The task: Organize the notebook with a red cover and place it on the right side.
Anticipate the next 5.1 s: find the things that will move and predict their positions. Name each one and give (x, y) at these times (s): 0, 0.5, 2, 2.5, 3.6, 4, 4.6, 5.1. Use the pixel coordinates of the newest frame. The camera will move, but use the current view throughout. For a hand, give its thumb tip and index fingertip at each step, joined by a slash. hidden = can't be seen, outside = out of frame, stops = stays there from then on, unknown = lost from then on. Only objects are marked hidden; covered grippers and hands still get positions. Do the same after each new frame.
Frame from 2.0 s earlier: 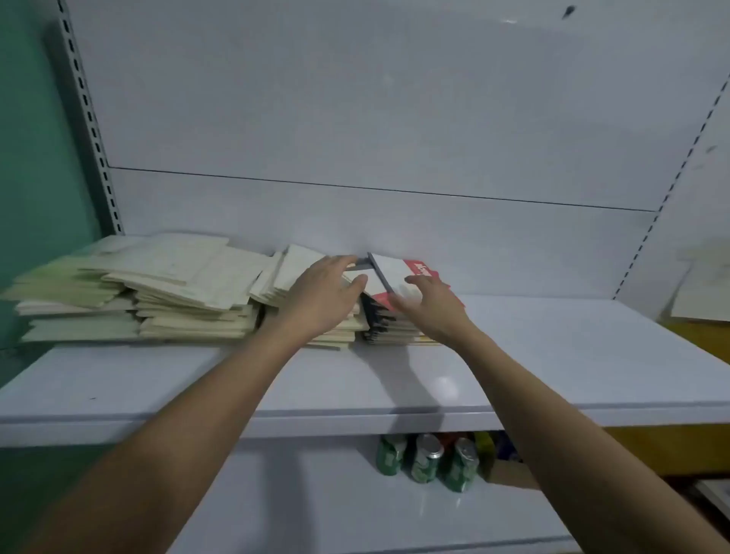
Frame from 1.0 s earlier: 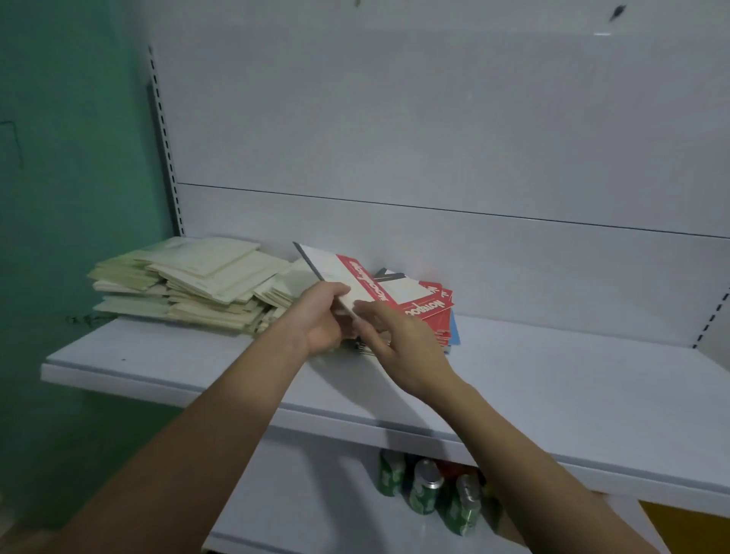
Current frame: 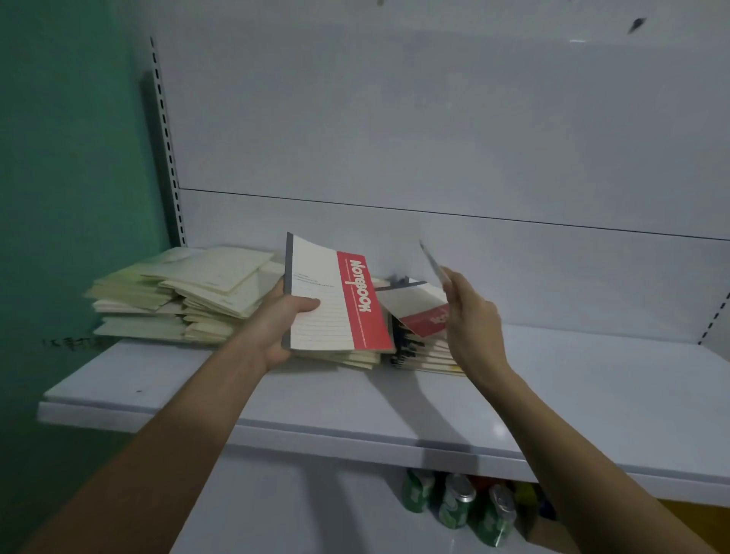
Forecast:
red and white notebook: (335, 297) (291, 276) (562, 340) (647, 352) hidden hidden hidden hidden
red and white notebook: (433, 265) (339, 312) (610, 346) (676, 358) hidden hidden hidden hidden
red and white notebook: (417, 306) (417, 306) (659, 379) (714, 396) (698, 370) (692, 364) stops
left hand: (318, 303)/(319, 273) (307, 309)/(309, 281) (615, 385)/(578, 348) (687, 392)/(652, 373) (701, 370)/(673, 351) (698, 358)/(657, 347) (495, 357)/(461, 355) (427, 308)/(405, 299)
right hand: (456, 285)/(441, 268) (380, 311)/(363, 302) outside outside outside outside/(724, 329) (527, 358)/(511, 348) (453, 326)/(453, 306)

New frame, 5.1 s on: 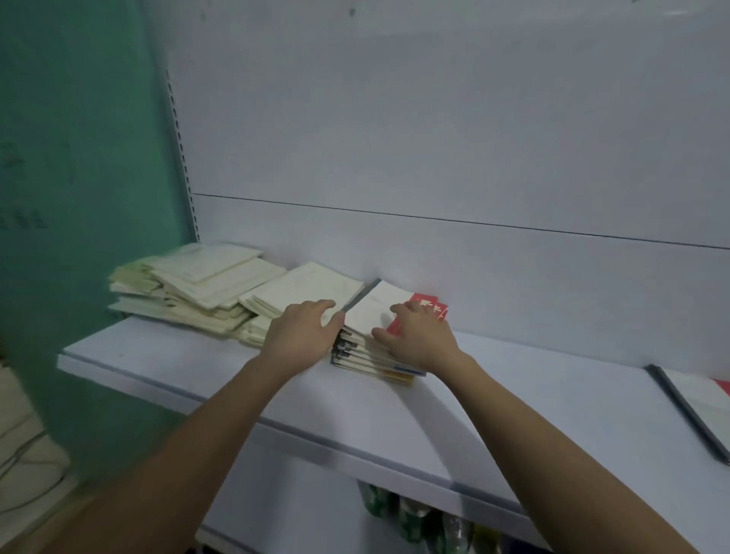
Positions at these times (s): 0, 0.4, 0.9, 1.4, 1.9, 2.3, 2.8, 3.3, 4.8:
red and white notebook: (386, 308) (388, 315) (339, 294) (297, 291) (305, 312) (275, 279) (263, 273) (284, 280) (645, 397)
red and white notebook: hidden hidden (380, 312) (370, 309) (291, 299) (278, 307) (272, 300) (264, 282) (703, 421)
red and white notebook: hidden hidden hidden hidden (342, 306) (342, 306) (372, 310) (298, 305) outside
left hand: (340, 308)/(333, 298) (338, 299)/(337, 294) (311, 282)/(329, 283) (262, 287)/(270, 267) (278, 297)/(287, 280) (269, 305)/(277, 280) (258, 298)/(265, 273) (274, 299)/(283, 283) (722, 478)/(680, 431)
right hand: (375, 329)/(392, 310) (356, 344)/(373, 329) (323, 333)/(311, 300) (345, 340)/(366, 327) (303, 320)/(303, 298) (301, 309)/(308, 294) (352, 336)/(367, 334) (263, 336)/(280, 311) outside

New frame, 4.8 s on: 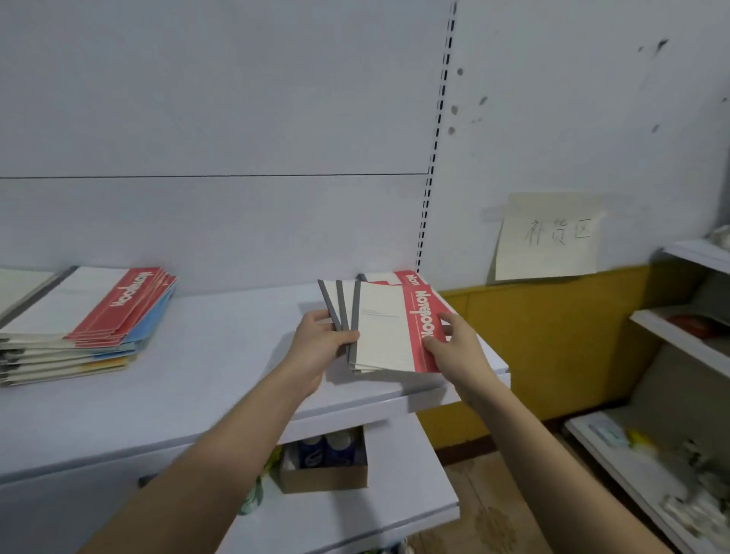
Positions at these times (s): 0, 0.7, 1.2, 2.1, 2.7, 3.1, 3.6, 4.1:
red and white notebook: (395, 327) (396, 297) (399, 294) stops
red and white notebook: (86, 300) (86, 300) (86, 300) (86, 300) (86, 300) (87, 298) outside outside
red and white notebook: hidden hidden hidden hidden hidden hidden outside (8, 298)
left hand: (357, 337)/(339, 315) (370, 302)/(369, 307) (368, 314)/(360, 308) outside/(3, 394) outside outside outside outside
right hand: (424, 330)/(433, 309) (425, 292)/(422, 289) (440, 283)/(436, 276) (95, 379)/(119, 355) (36, 339)/(53, 331) (3, 354)/(56, 307) outside outside/(47, 304)

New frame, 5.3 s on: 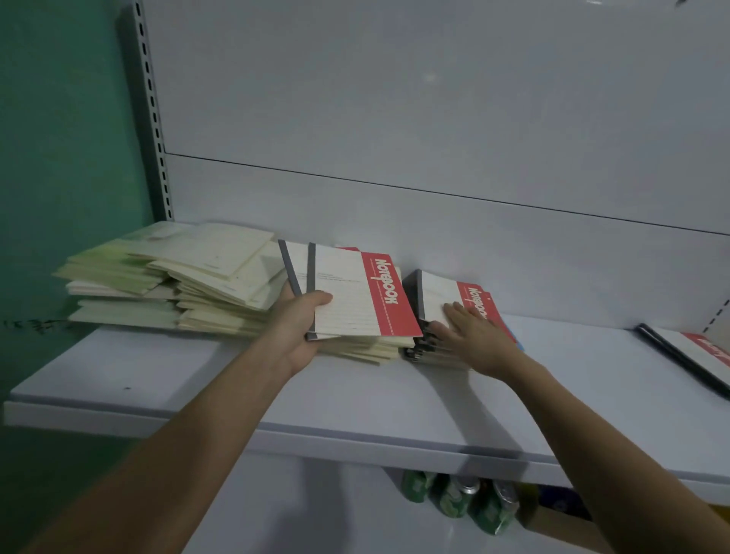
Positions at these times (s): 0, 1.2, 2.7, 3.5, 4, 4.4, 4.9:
red and white notebook: (297, 268) (357, 293) hidden hidden hidden hidden hidden
red and white notebook: (357, 292) (396, 309) hidden hidden hidden hidden hidden
red and white notebook: (456, 303) (440, 319) (699, 367) (702, 362) stops
left hand: (331, 299)/(325, 272) (410, 322)/(412, 311) (718, 372)/(712, 360) outside/(702, 359) outside/(659, 357) (661, 420)/(585, 397) (482, 358)/(451, 347)
right hand: (445, 334)/(443, 313) (462, 386)/(446, 346) outside outside outside/(725, 364) (691, 423)/(634, 388) (520, 340)/(507, 324)

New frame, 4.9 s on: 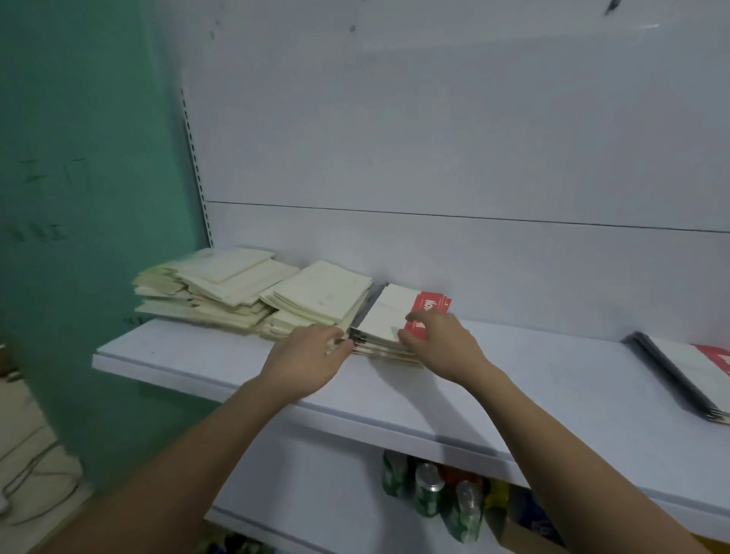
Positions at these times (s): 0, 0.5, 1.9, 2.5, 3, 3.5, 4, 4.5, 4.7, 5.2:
red and white notebook: (401, 314) (399, 314) (318, 309) (295, 278) (276, 274) (285, 287) (316, 292) hidden hidden hidden
red and white notebook: hidden hidden (371, 303) (320, 305) (301, 299) (279, 288) (313, 295) hidden hidden hidden
red and white notebook: hidden hidden (360, 297) (360, 297) (374, 312) (296, 306) (361, 327) (628, 453) (695, 460) outside
left hand: (350, 338)/(345, 333) (337, 309)/(345, 312) (290, 311)/(299, 289) (301, 305)/(306, 286) (282, 301)/(288, 281) (284, 295)/(293, 286) (323, 323)/(327, 302) (577, 445)/(576, 419) (659, 463)/(608, 405) (700, 387)/(708, 368)
right hand: (399, 328)/(407, 318) (370, 336)/(389, 321) (385, 313)/(382, 301) (357, 301)/(363, 295) (378, 334)/(382, 323) (285, 332)/(291, 307) (385, 340)/(414, 324) (711, 495)/(703, 470) outside outside

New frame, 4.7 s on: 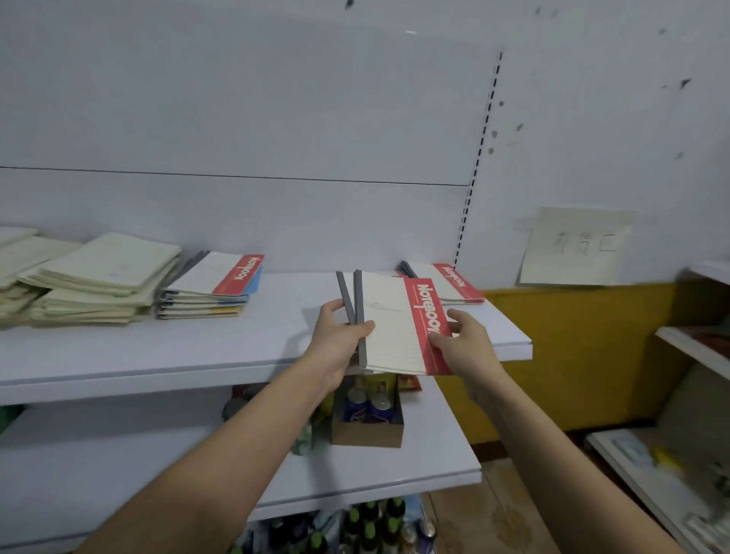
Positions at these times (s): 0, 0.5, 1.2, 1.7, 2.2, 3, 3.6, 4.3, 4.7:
red and white notebook: (401, 322) (443, 281) (441, 280) stops
red and white notebook: (217, 274) (217, 274) (217, 274) (217, 274) (217, 274) (214, 270) (174, 269) (105, 259) (124, 284)
red and white notebook: hidden hidden hidden hidden hidden hidden (196, 256) (196, 272) (117, 262)
left hand: (373, 325)/(351, 300) (418, 284)/(420, 271) (430, 272)/(417, 267) (393, 280)/(377, 281) (243, 306)/(234, 298) (141, 279)/(143, 275) (149, 258)/(170, 263) (56, 258)/(65, 238) (87, 258)/(100, 251)
right hand: (429, 324)/(439, 307) (467, 280)/(465, 272) (469, 266)/(465, 262) (416, 287)/(405, 288) (257, 305)/(266, 303) (178, 291)/(202, 271) (167, 288)/(152, 267) (182, 299)/(194, 288) (125, 277)/(120, 257)

